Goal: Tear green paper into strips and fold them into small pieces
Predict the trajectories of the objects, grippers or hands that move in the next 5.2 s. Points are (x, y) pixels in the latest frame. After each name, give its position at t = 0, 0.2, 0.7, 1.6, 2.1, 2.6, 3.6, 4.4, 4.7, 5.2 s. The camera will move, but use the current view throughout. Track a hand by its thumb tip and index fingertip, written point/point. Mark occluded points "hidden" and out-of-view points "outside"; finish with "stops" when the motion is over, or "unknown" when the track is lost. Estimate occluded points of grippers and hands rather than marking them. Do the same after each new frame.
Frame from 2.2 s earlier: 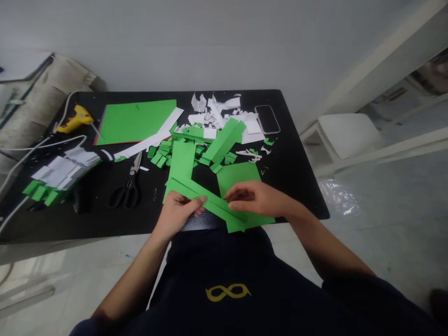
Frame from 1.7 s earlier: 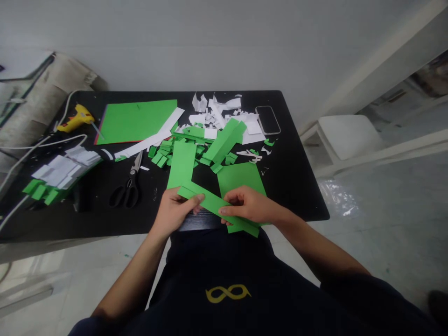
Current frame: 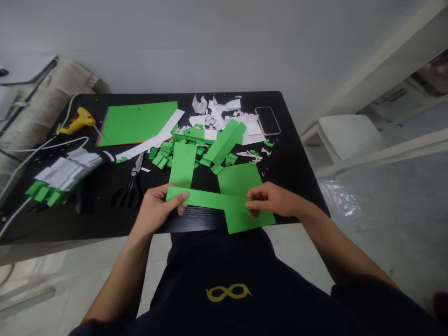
left hand: (188, 194)/(181, 205) (195, 200)/(191, 205) (195, 199)/(196, 190) (218, 214)/(219, 197) (214, 211)/(213, 194) (196, 209)/(193, 194) (211, 211)/(215, 200) (211, 211)/(214, 199) (211, 211)/(213, 199) (213, 211)/(213, 195)
right hand: (243, 209)/(249, 211) (244, 198)/(250, 200) (228, 208)/(219, 202) (224, 212)/(213, 199) (223, 211)/(214, 200) (223, 210)/(214, 200) (221, 210)/(213, 195) (247, 200)/(245, 191) (245, 196)/(240, 189) (227, 205)/(217, 199)

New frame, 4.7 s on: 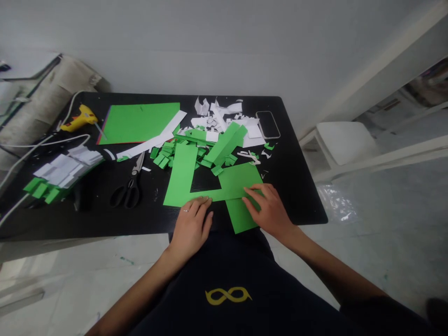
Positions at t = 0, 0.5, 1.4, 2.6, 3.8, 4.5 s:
left hand: (211, 211)/(213, 200) (213, 212)/(214, 196) (195, 209)/(196, 200) (206, 194)/(202, 199) (184, 194)/(181, 200) (210, 196)/(206, 186)
right hand: (245, 198)/(240, 190) (227, 206)/(217, 200) (222, 192)/(224, 199) (227, 198)/(229, 201) (222, 201)/(217, 203) (217, 192)/(217, 190)

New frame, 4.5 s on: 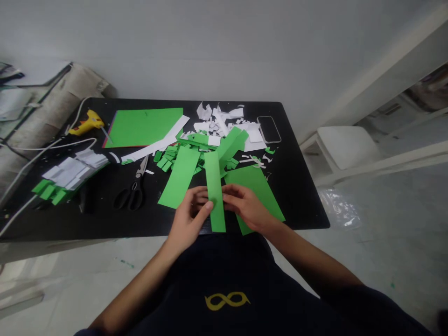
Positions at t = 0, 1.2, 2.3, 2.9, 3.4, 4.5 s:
narrow folded green paper strip: (215, 191) (210, 217) (206, 218) (214, 199) (216, 197) (207, 210)
left hand: (211, 200)/(207, 189) (212, 191)/(218, 195) (217, 193)/(220, 211) (224, 198)/(218, 207) (221, 195)/(220, 206) (221, 188)/(217, 193)
right hand: (218, 195)/(219, 193) (213, 189)/(220, 191) (213, 197)/(219, 189) (223, 184)/(217, 181) (218, 189)/(221, 183) (216, 193)/(222, 185)

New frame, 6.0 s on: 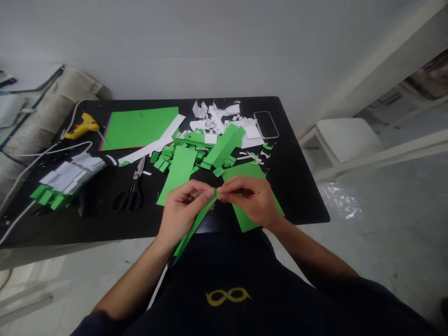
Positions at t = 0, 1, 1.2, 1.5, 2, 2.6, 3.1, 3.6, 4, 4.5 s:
narrow folded green paper strip: (197, 219) (199, 220) (200, 222) (202, 222) (204, 216) (219, 195) stops
right hand: (216, 199)/(218, 193) (216, 199)/(219, 196) (216, 198)/(221, 198) (215, 198)/(219, 199) (220, 190)/(224, 191) (216, 190)/(222, 190) stops

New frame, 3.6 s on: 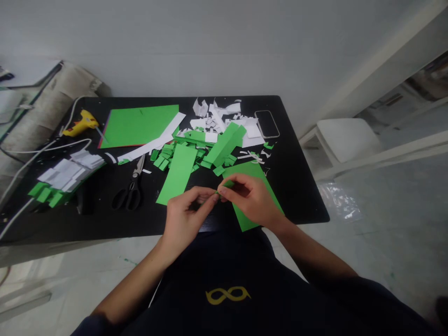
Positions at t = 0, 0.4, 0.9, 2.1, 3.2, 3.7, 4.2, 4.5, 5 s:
narrow folded green paper strip: (218, 194) (220, 194) (218, 194) (218, 196) (216, 203) (222, 194) (213, 206) (214, 201) (213, 200)
left hand: (216, 196)/(218, 196) (216, 198)/(219, 196) (215, 196)/(216, 195) (215, 198)/(216, 199) (216, 196)/(218, 199) (206, 206)/(204, 205) (209, 207)/(209, 203) (207, 202)/(205, 197) (211, 199)/(207, 189)
right hand: (216, 190)/(219, 190) (215, 189)/(219, 191) (215, 190)/(220, 189) (215, 194)/(221, 186) (222, 184)/(230, 173) (247, 174)/(252, 166) (216, 209)/(213, 208) (219, 202)/(220, 209) (210, 202)/(213, 205)

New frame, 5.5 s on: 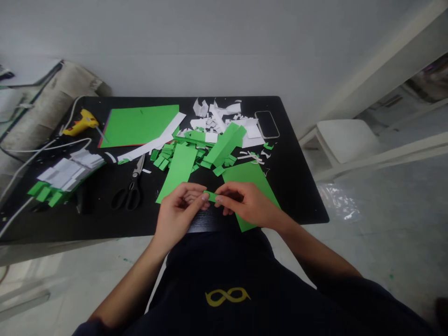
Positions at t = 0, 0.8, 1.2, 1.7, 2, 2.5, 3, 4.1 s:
left hand: (210, 194)/(206, 190) (211, 201)/(209, 192) (211, 201)/(212, 200) (211, 202)/(211, 201) (211, 202)/(212, 202) (211, 203)/(212, 203) stops

